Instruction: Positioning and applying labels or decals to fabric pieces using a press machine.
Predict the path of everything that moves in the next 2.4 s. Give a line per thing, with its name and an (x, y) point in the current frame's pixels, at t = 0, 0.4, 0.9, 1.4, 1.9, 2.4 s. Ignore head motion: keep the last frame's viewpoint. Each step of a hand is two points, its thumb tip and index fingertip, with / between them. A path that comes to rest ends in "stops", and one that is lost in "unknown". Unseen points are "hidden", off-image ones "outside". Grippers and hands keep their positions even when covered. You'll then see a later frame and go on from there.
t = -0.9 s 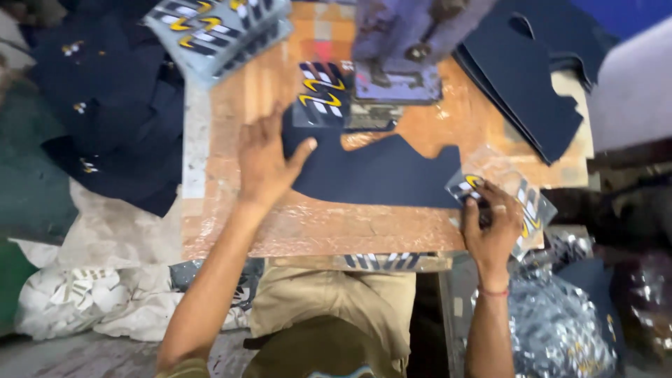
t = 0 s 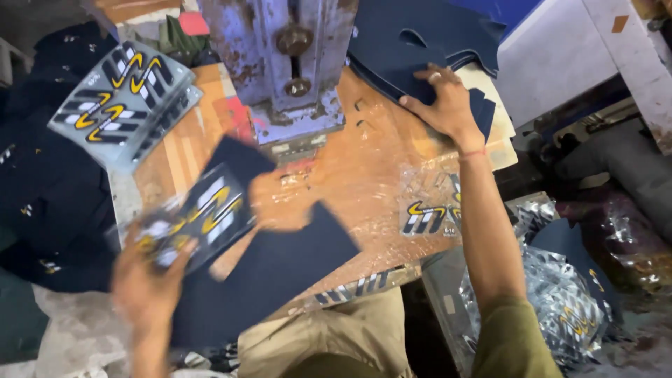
navy fabric piece: (262, 275) (216, 311) stops
navy fabric piece: (420, 47) (379, 139) (320, 270) (306, 214) (302, 214) (308, 211)
clear film with yellow and white logos: (196, 223) (135, 271) (132, 267) stops
left hand: (194, 243)/(138, 216) (194, 266)/(151, 219) (300, 238)/(263, 188) (278, 177)/(247, 132) (276, 179)/(258, 134) (282, 181)/(258, 133)
right hand: (404, 103)/(421, 73) (474, 153)/(463, 140) (353, 234)/(356, 207) (319, 166)/(327, 137) (327, 157)/(333, 130) (330, 151)/(337, 141)

